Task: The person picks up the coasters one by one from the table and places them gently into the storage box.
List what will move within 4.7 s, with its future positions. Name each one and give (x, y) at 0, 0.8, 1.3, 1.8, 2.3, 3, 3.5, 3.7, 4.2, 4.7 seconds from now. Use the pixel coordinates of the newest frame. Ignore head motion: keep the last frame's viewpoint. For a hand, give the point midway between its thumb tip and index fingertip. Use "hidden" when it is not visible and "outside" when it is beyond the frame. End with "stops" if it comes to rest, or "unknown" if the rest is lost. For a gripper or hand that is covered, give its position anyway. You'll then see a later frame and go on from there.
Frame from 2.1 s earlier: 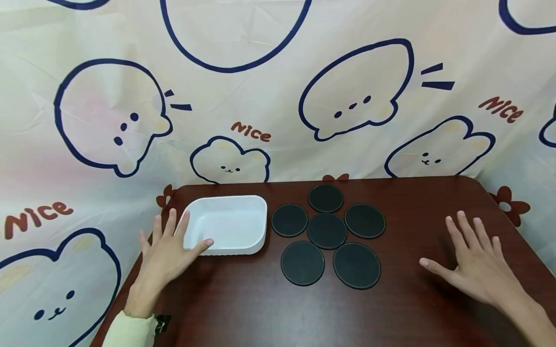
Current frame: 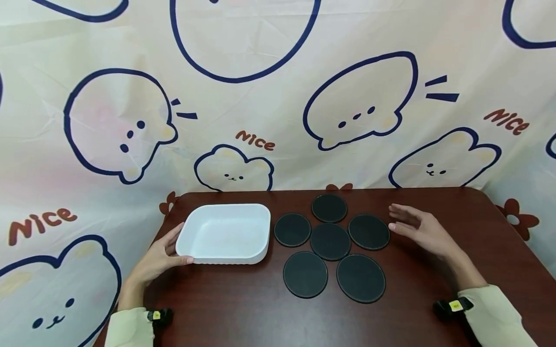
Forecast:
round black coaster: (369, 231) (369, 231) (369, 232) (371, 232) (376, 233) (368, 224) (355, 223) (347, 223) (327, 222) (309, 222)
right hand: (386, 215) (366, 218) (364, 224) (368, 220) (375, 222) (372, 213) (361, 213) (353, 213) (335, 212) (318, 212)

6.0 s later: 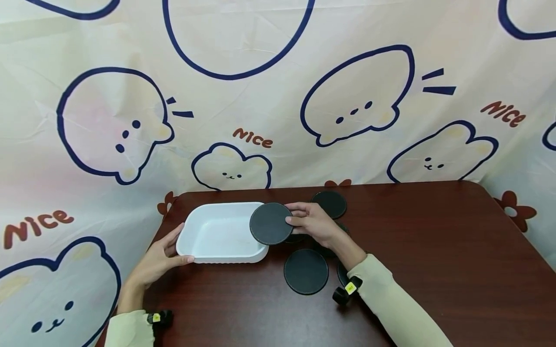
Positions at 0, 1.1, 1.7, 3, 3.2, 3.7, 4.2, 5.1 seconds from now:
round black coaster: (271, 224) (242, 228) (236, 231) (244, 239) stops
right hand: (280, 212) (250, 216) (240, 219) (262, 214) (274, 214) (313, 215) (340, 222) (363, 239)

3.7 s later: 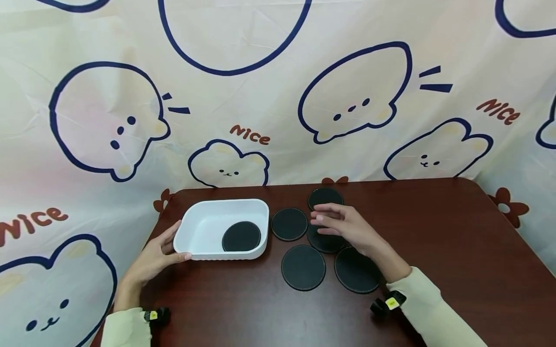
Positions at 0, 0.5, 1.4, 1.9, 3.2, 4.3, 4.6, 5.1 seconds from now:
round black coaster: (358, 270) (358, 270) (358, 270) (358, 270) (364, 271) (358, 262) (355, 258) (339, 246)
right hand: (310, 213) (337, 219) (360, 236) (354, 254) (358, 256) (360, 244) (360, 242) (347, 232)

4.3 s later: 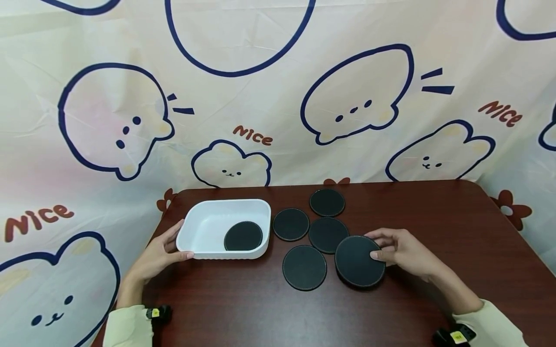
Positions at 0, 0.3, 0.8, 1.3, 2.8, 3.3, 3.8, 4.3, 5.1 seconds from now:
round black coaster: (360, 260) (358, 257) (343, 244) (316, 230) (275, 221) (261, 223) (255, 221) (247, 222) (241, 228)
right hand: (362, 245) (362, 242) (349, 232) (323, 218) (283, 210) (270, 212) (264, 209) (255, 210) (241, 216)

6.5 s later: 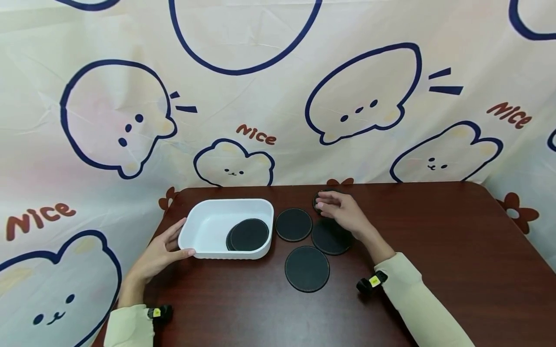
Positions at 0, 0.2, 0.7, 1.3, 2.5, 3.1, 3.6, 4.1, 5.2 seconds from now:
round black coaster: (329, 201) (329, 201) (329, 201) (329, 201) (337, 203) (342, 201) (336, 202) (328, 206) (296, 220)
right hand: (313, 199) (321, 196) (333, 190) (326, 191) (338, 191) (346, 190) (342, 190) (333, 194) (304, 207)

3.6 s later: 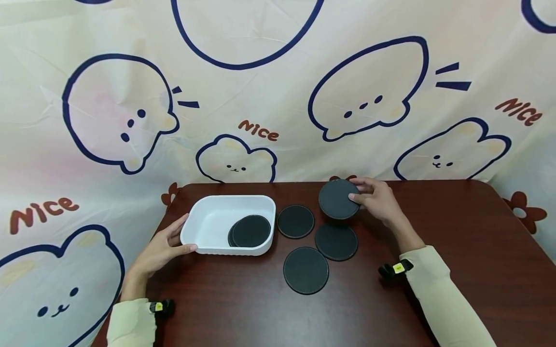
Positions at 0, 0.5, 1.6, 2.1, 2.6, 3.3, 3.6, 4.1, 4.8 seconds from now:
round black coaster: (339, 200) (331, 204) (298, 217) (280, 215) (262, 216) (248, 219) (247, 220) (246, 222) (253, 227)
right hand: (344, 187) (336, 192) (306, 205) (288, 203) (271, 204) (256, 206) (254, 207) (246, 210) (269, 201)

